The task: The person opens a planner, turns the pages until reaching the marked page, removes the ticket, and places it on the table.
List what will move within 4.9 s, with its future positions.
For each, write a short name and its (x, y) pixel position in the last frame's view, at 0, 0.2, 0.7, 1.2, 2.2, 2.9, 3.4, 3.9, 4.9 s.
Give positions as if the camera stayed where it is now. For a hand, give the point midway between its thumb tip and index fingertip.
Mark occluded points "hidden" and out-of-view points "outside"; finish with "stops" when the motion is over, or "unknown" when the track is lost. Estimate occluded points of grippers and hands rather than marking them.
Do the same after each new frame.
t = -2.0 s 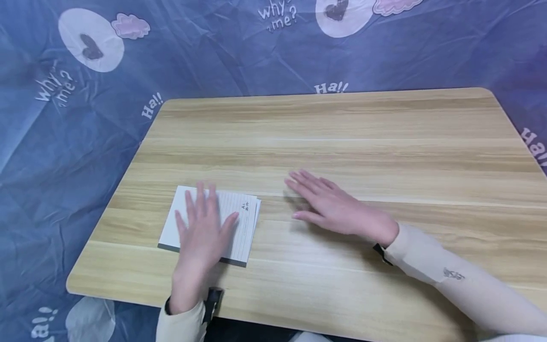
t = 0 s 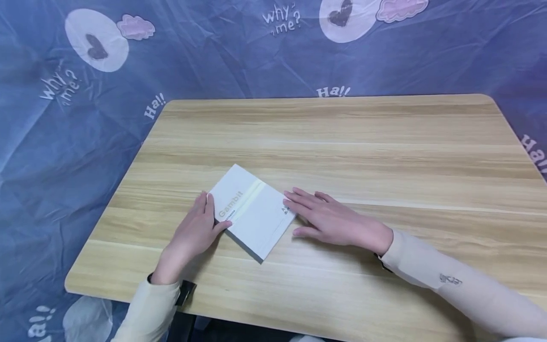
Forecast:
white Gambit notebook: (250, 211) (260, 205) (292, 189) (315, 175) (324, 172) (325, 171) (324, 172) (324, 168) (299, 165)
left hand: (221, 210) (233, 200) (269, 175) (298, 156) (308, 150) (306, 195) unknown

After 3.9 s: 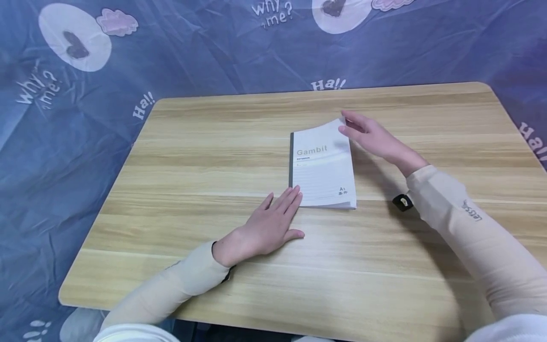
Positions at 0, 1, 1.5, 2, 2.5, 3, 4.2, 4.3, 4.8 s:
white Gambit notebook: (322, 165) (298, 166) (290, 167) stops
right hand: (347, 117) (287, 170) (286, 194) (291, 193) (305, 162) (320, 134) (343, 143) (343, 146) (336, 144)

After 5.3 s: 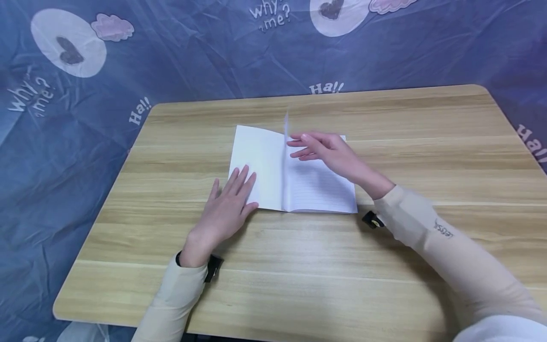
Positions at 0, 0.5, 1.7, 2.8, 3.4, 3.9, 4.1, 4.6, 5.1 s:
left hand: (260, 188) (232, 169) unknown
right hand: (302, 137) (287, 172) (284, 193) (323, 144) (330, 136) (341, 132) (346, 132) (350, 148) (351, 151)

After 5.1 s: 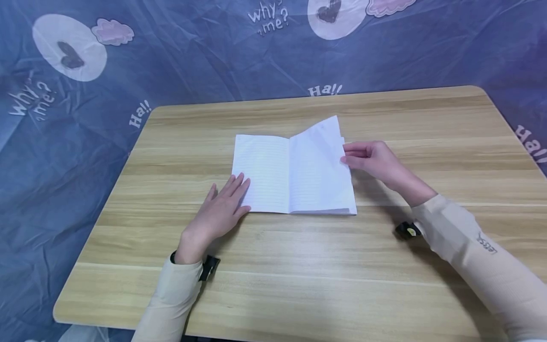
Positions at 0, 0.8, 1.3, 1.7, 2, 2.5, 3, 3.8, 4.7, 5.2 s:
right hand: (349, 153) (308, 145) (293, 167) (285, 181) (285, 185) (292, 177) (317, 150) (325, 135) (351, 141) (352, 154)

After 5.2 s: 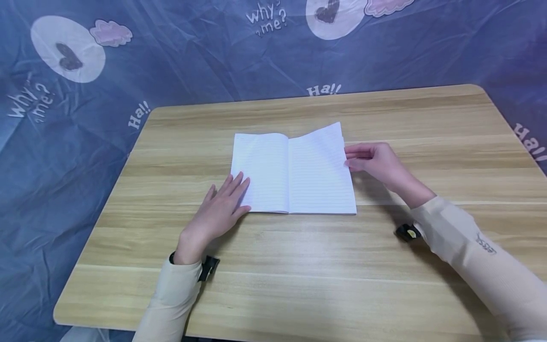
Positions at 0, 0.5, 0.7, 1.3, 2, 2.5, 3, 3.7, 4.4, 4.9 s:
right hand: (352, 156) (342, 152) (328, 149) (295, 171) (284, 194) (300, 167) (315, 143) (329, 137) (349, 144) (351, 155)

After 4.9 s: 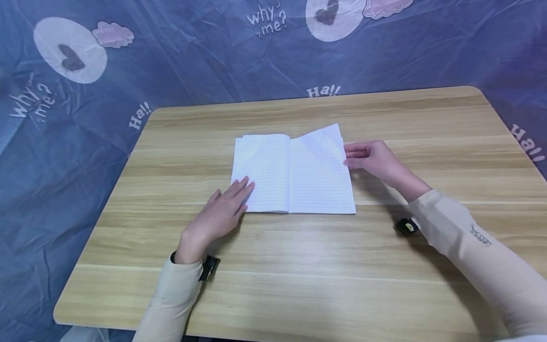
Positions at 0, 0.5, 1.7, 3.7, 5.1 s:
pink paper ticket: hidden hidden (312, 177) (311, 179) (378, 170)
right hand: (350, 155) (345, 154) (292, 178) (326, 147) (397, 137)

